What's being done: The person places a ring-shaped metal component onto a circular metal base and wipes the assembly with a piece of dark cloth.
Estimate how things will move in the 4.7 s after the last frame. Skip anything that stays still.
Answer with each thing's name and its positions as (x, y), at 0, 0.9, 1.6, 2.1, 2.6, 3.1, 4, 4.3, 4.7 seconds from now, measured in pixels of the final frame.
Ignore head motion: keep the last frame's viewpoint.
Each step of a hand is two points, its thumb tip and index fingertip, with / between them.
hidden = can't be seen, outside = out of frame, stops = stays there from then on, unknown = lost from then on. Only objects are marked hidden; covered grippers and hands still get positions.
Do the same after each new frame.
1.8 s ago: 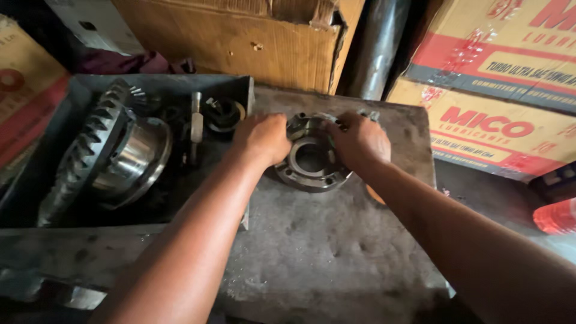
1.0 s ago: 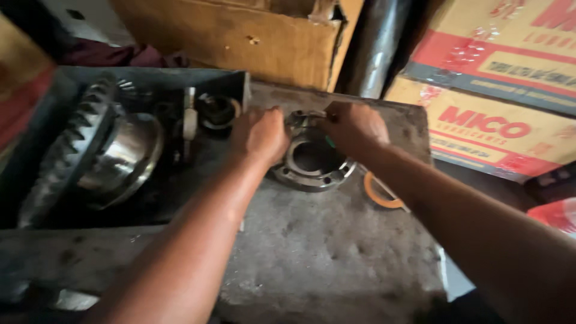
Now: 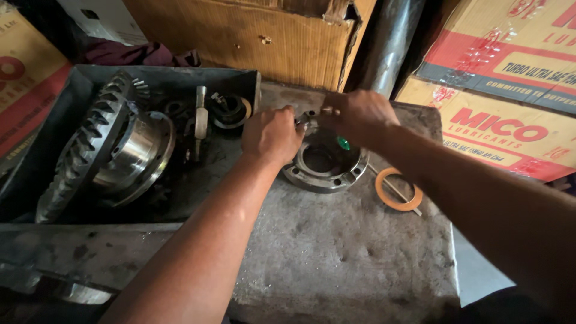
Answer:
dark wiping cloth: hidden hidden hidden hidden hidden hidden (279, 166) (293, 154) (329, 122)
left hand: (302, 127)/(290, 122) (307, 133)/(290, 129) (307, 128)/(295, 125) (308, 130)/(295, 126) (307, 130)/(296, 124) (309, 126)/(296, 127) (306, 138)/(297, 128) (312, 123)/(294, 120) (330, 31)/(330, 33)
right hand: (315, 120)/(328, 113) (328, 123)/(337, 118) (353, 137)/(349, 124) (347, 142)/(350, 125) (349, 142)/(353, 129) (338, 132)/(349, 128) (352, 145)/(348, 128) (338, 129)/(346, 125) (328, 115)/(323, 70)

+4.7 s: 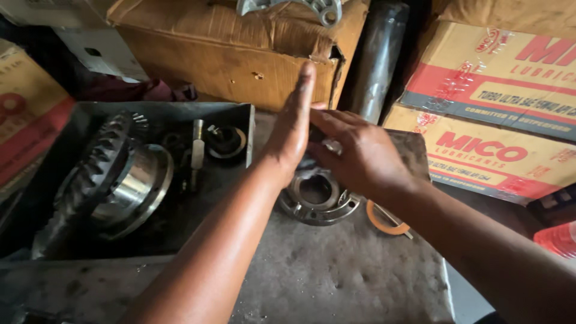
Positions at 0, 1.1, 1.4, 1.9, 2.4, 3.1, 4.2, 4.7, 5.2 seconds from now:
round steel housing with bolt holes: (318, 187) (316, 187) (316, 183) (308, 179) (311, 182) (319, 179) (317, 185) (316, 164) (316, 137)
dark wiping cloth: (313, 153) (311, 186) (303, 183) (312, 203) (319, 207) (283, 188) (285, 200) (291, 186) (284, 144)
left hand: (308, 76)/(312, 74) (295, 139)/(289, 152) (297, 138)/(291, 151) (299, 149)/(290, 146) (302, 150)/(291, 147) (297, 154)/(289, 159) (285, 155)/(271, 168) (290, 150)/(278, 163) (284, 103)/(275, 111)
right hand: (311, 148)/(305, 109) (323, 177)/(309, 175) (301, 195)/(298, 182) (310, 214)/(303, 198) (317, 217)/(315, 200) (280, 190)/(279, 179) (286, 198)/(290, 187) (287, 191)/(291, 164) (269, 157)/(279, 131)

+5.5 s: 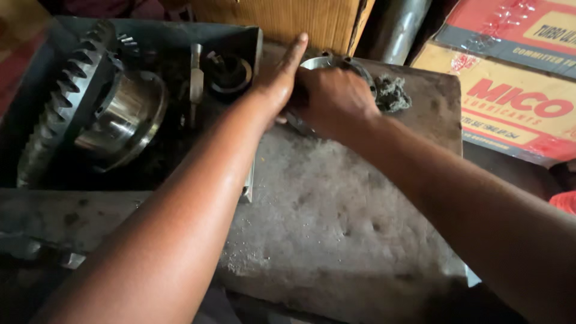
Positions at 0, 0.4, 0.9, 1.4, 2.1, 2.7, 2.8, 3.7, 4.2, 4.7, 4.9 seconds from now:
round steel housing with bolt holes: (331, 90) (332, 91) (332, 92) (328, 92) (331, 93) (321, 104) (322, 105) (328, 94) (321, 107) (322, 101) (329, 95)
dark wiping cloth: (298, 99) (299, 97) (298, 95) (289, 104) (291, 89) (295, 98) (296, 96) (292, 88) (286, 86) (297, 103) (280, 92)
left hand: (303, 35)/(287, 51) (302, 40)/(299, 54) (301, 40)/(294, 52) (296, 40)/(293, 52) (293, 33)/(278, 45) (294, 31)/(286, 51) (295, 34)/(279, 49) (305, 44)/(290, 52) (283, 23)/(287, 48) (271, 20)/(281, 56) (275, 25)/(282, 60)
right hand: (287, 102)/(292, 82) (293, 106)/(301, 87) (299, 108)/(303, 88) (292, 109)/(294, 94) (286, 95)/(296, 77) (286, 95)/(291, 78) (285, 95)/(292, 79) (291, 91)/(297, 73) (284, 92)/(286, 78) (292, 108)/(296, 96) (279, 94)/(280, 81)

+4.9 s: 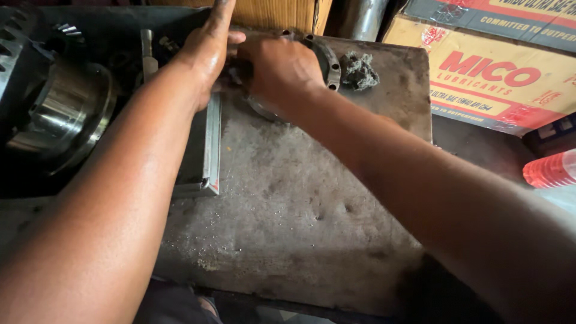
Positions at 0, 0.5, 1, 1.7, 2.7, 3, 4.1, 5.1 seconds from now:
round steel housing with bolt holes: (295, 74) (297, 73) (293, 79) (297, 74) (299, 75) (298, 78) (288, 83) (302, 97)
dark wiping cloth: (241, 72) (245, 75) (252, 78) (250, 77) (254, 75) (253, 74) (256, 85) (282, 106)
left hand: outside/(244, 40) outside/(241, 27) (234, 2)/(248, 42) outside/(249, 39) outside/(250, 38) outside/(250, 41) outside/(242, 16) (265, 60)/(252, 77)
right hand: (239, 74)/(241, 60) (245, 80)/(251, 70) (252, 96)/(246, 76) (249, 82)/(247, 60) (246, 79)/(248, 68) (242, 80)/(241, 60) (246, 89)/(253, 83) (275, 116)/(274, 102)

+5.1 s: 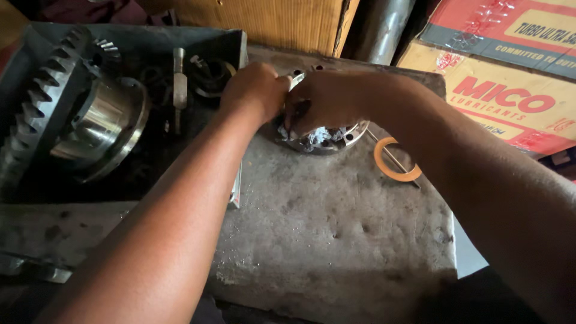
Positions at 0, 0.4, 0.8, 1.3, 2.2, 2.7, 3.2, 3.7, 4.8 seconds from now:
dark wiping cloth: (304, 124) (283, 105) (280, 117) (301, 91) (296, 88) (296, 86) (289, 85) (291, 86) (296, 94)
left hand: (288, 80)/(274, 94) (297, 50)/(261, 75) (299, 50)/(272, 66) (298, 52)/(274, 91) (297, 47)/(271, 93) (300, 42)/(289, 53) (287, 26)/(282, 67) (292, 29)/(288, 54) (296, 37)/(289, 69)
right hand: (298, 133)/(296, 120) (273, 113)/(281, 99) (269, 121)/(285, 118) (287, 94)/(290, 81) (289, 94)/(286, 75) (288, 89)/(289, 76) (285, 103)/(279, 91) (296, 111)/(286, 94) (290, 100)/(290, 84)

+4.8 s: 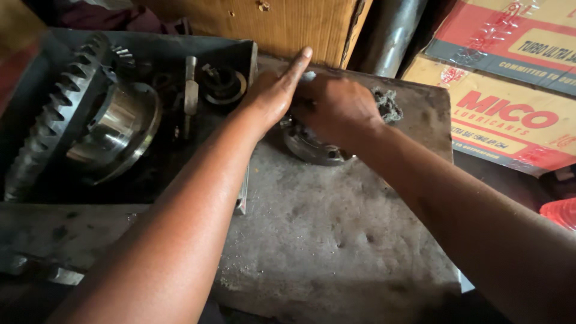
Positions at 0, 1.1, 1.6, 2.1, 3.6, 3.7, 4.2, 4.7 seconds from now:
dark wiping cloth: (304, 103) (299, 105) (303, 105) (307, 106) (306, 116) (318, 94) (363, 44) (337, 29)
left hand: (307, 50)/(298, 80) (307, 52)/(297, 89) (306, 52)/(296, 82) (304, 53)/(297, 72) (295, 49)/(296, 78) (293, 51)/(297, 76) (298, 97)/(292, 88) (336, 77)/(315, 78)
right hand: (299, 109)/(299, 94) (297, 105)/(305, 99) (302, 101)/(305, 91) (299, 98)/(301, 85) (297, 101)/(293, 92) (319, 68)/(315, 67) (381, 8)/(356, 20) outside

